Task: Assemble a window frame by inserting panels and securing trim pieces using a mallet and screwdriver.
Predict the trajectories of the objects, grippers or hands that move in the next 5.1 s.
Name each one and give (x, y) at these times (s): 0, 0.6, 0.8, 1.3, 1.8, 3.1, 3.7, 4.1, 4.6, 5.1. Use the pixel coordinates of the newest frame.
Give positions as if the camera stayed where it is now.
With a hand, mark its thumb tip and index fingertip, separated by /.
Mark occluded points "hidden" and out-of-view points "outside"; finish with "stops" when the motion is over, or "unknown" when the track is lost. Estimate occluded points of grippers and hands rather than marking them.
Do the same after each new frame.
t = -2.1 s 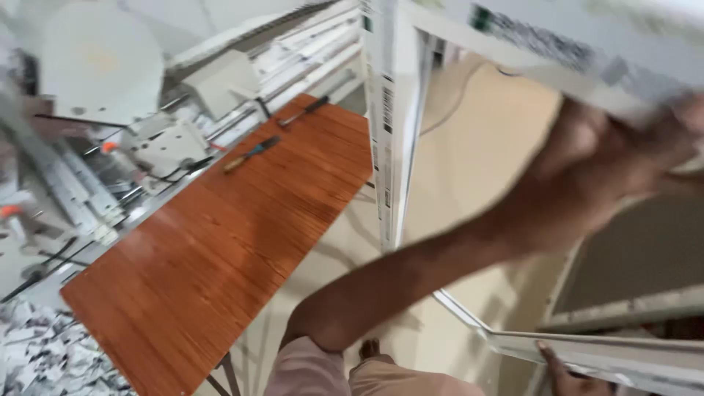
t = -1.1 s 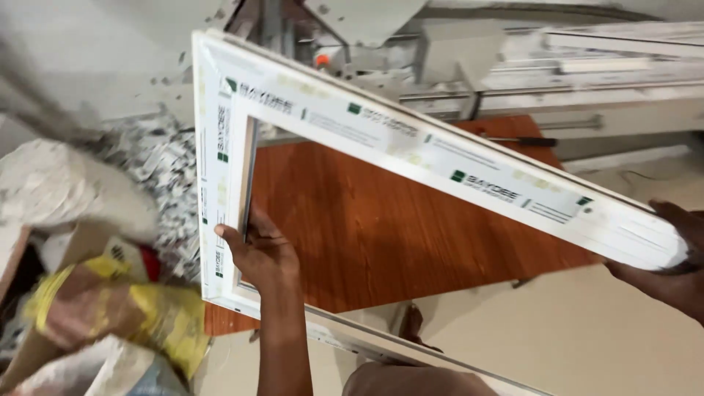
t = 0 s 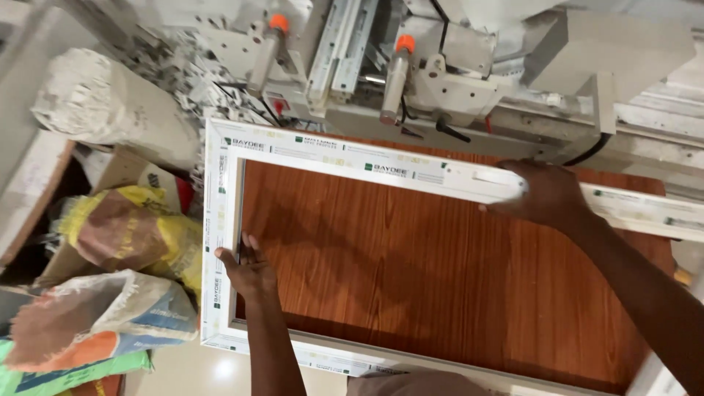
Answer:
white uPVC window frame: (484, 185) (450, 182) (452, 184) (469, 203) (483, 195) (497, 184) (490, 184) (495, 183) (493, 186) (499, 190)
wood-handled chisel with teal collar: hidden hidden hidden hidden hidden (501, 261) (484, 312) stops
red-tipped mallet with black grip: (670, 231) (670, 231) (670, 231) (670, 231) (670, 231) (670, 231) (670, 231) (610, 202) (592, 174) (590, 241)
left hand: (214, 253)/(231, 238) (258, 252)/(261, 249) (300, 259)/(306, 257) (439, 373)/(429, 360) outside/(435, 384) (445, 194)/(455, 163) (439, 194)/(448, 165) (440, 196)/(448, 166) (438, 198)/(446, 167) (451, 244)/(455, 212)
right hand: (489, 213)/(501, 165) (461, 207)/(474, 174) (469, 207)/(481, 174) (542, 203)/(546, 202) (571, 236)/(571, 235) (544, 271)/(557, 257) (627, 212)/(641, 201) (571, 177)/(579, 168) (581, 173)/(574, 162) (576, 238)/(558, 220)

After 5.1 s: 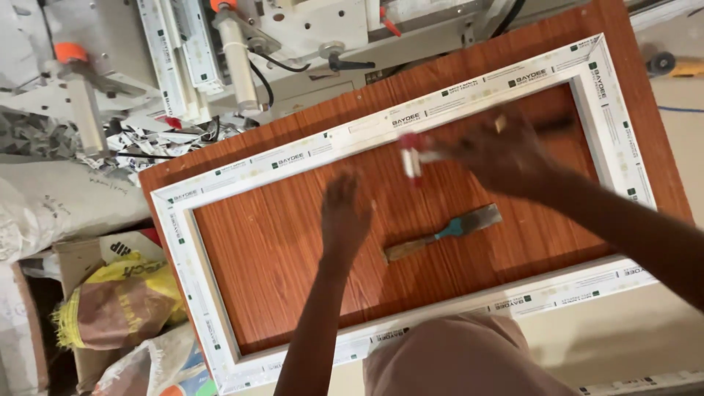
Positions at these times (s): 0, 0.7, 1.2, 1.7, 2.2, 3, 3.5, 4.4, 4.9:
wood-handled chisel with teal collar: (443, 232) (443, 232) (435, 230) (357, 128) (345, 128) (357, 139) (348, 120) (347, 127) (407, 210)
red-tipped mallet with black grip: (479, 143) (502, 296) (537, 297) (516, 290) (509, 283) (500, 271) (423, 125) (409, 72) (459, 225)
left hand: (371, 205)/(356, 175) (410, 301)/(385, 258) (425, 251)/(409, 241) (374, 137)/(360, 112) (357, 139)/(338, 109) (377, 142)/(360, 115) (366, 123)/(340, 106) (366, 130)/(341, 111) (413, 221)/(402, 191)
right hand: (459, 154)/(432, 148) (502, 328)/(502, 295) (529, 328)/(538, 304) (505, 318)/(515, 295) (502, 315)/(516, 288) (495, 294)/(502, 278) (432, 132)/(425, 105) (415, 113)/(407, 106) (466, 239)/(445, 209)

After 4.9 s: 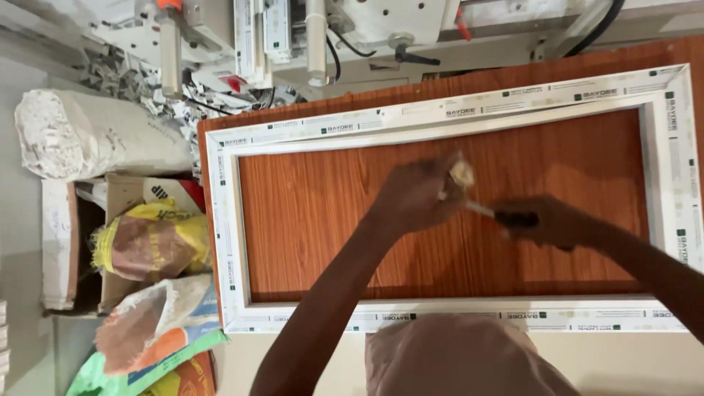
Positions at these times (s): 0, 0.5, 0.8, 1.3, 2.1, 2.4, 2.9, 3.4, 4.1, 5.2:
wood-handled chisel with teal collar: (456, 179) (379, 236) (385, 240) (385, 240) (385, 240) (385, 240) (416, 224) outside outside outside
red-tipped mallet with black grip: (497, 216) (500, 261) (500, 261) (500, 261) (500, 261) (500, 261) (509, 276) (670, 283) outside outside
long white trim strip: (440, 133) (440, 133) (434, 129) (436, 232) (311, 47) (323, 35) stops
left hand: (459, 191)/(457, 160) (444, 248)/(432, 229) (443, 303)/(427, 288) (448, 319)/(433, 297) (437, 308)/(421, 298) (428, 288)/(422, 279) (426, 230)/(426, 216) outside outside outside
right hand: (500, 230)/(486, 199) (474, 169)/(474, 143) (439, 143)/(440, 125) (445, 169)/(445, 150) (290, 54)/(268, 39) (336, 92)/(326, 85) (522, 285)/(510, 271) (665, 311)/(666, 296) outside outside

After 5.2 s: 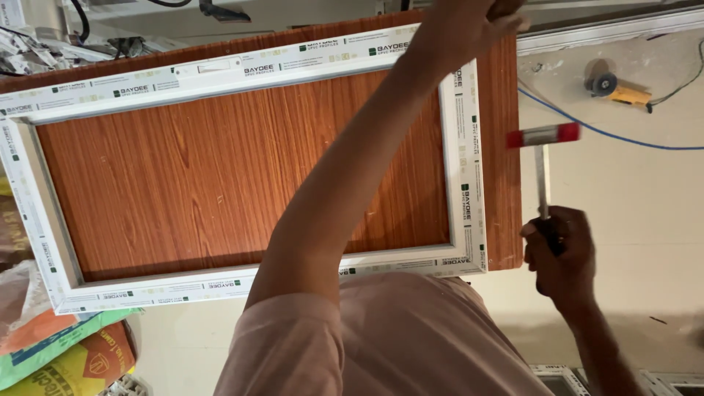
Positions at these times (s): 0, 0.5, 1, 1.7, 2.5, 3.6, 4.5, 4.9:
wood-handled chisel with teal collar: (500, 9) (503, 9) (500, 11) (495, 14) (457, 58) (472, 217) (441, 247) (446, 241)
red-tipped mallet with black grip: (544, 204) (590, 163) (664, 153) (621, 64) (558, 107) (533, 221) (468, 391) outside
right hand: (527, 230)/(543, 215) (560, 199)/(587, 186) (635, 153)/(634, 150) (615, 87)/(635, 57) (513, 131)/(538, 123) (510, 221)/(517, 227) (446, 365)/(448, 372) (441, 370)/(441, 381)

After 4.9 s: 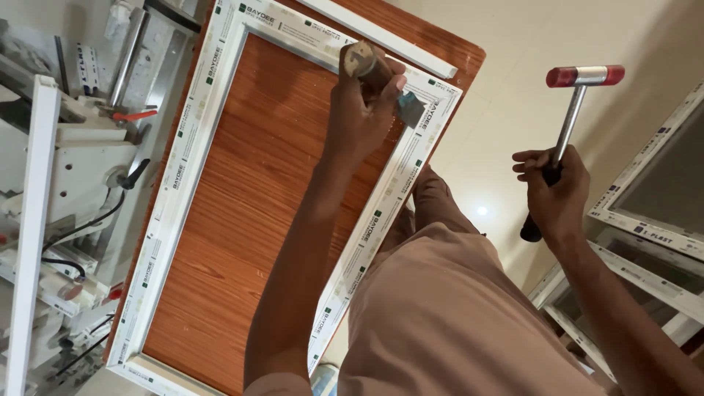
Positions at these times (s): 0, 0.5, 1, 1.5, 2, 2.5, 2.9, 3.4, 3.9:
wood-handled chisel with teal collar: (382, 82) (400, 75) (406, 74) (426, 76) (418, 75) (414, 86) (505, 121) (537, 125) (485, 110)
red-tipped mallet with black grip: (561, 148) (556, 135) (637, 85) (582, 63) (570, 124) (433, 183) (497, 96) (512, 135) (462, 80)
long white trim strip: hidden hidden hidden hidden hidden (296, 220) (296, 220) (300, 238) (235, 264)
left hand: (405, 80)/(391, 68) (428, 81)/(410, 61) (437, 86)/(417, 65) (452, 88)/(431, 54) (446, 86)/(425, 52) (438, 85)/(423, 53) (529, 142)/(506, 107) (326, 237)/(296, 229) (247, 289)/(238, 276)
right hand: (531, 158)/(540, 163) (530, 155)/(542, 139) (590, 132)/(600, 138) (525, 143)/(502, 100) (559, 129)/(549, 122) (415, 180)/(416, 180) (450, 170)/(467, 140) (496, 157)/(504, 155) (465, 109)/(472, 106)

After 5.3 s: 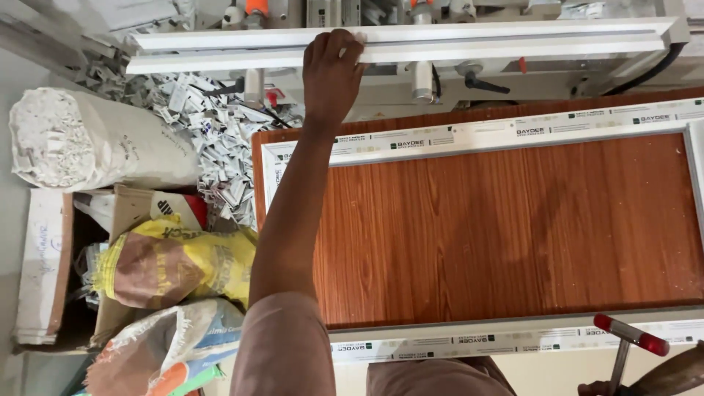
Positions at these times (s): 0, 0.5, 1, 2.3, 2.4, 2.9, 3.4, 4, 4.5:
wood-handled chisel with teal collar: hidden (571, 330) (425, 317) (365, 331) (366, 330) (360, 331) (333, 341) (312, 342) (282, 345)
red-tipped mallet with black grip: hidden (556, 323) (451, 324) (451, 379) (452, 378) (448, 381) (610, 360) (389, 388) outside
long white trim strip: (396, 35) (390, 57) hidden hidden hidden hidden hidden hidden hidden
left hand: (366, 69)/(362, 51) (479, 249)/(454, 210) (422, 338)/(405, 309) (392, 333)/(383, 321) (392, 334)/(383, 322) (385, 333)/(376, 322) (358, 348)/(344, 332) (330, 345)/(318, 334) (306, 347)/(295, 341)

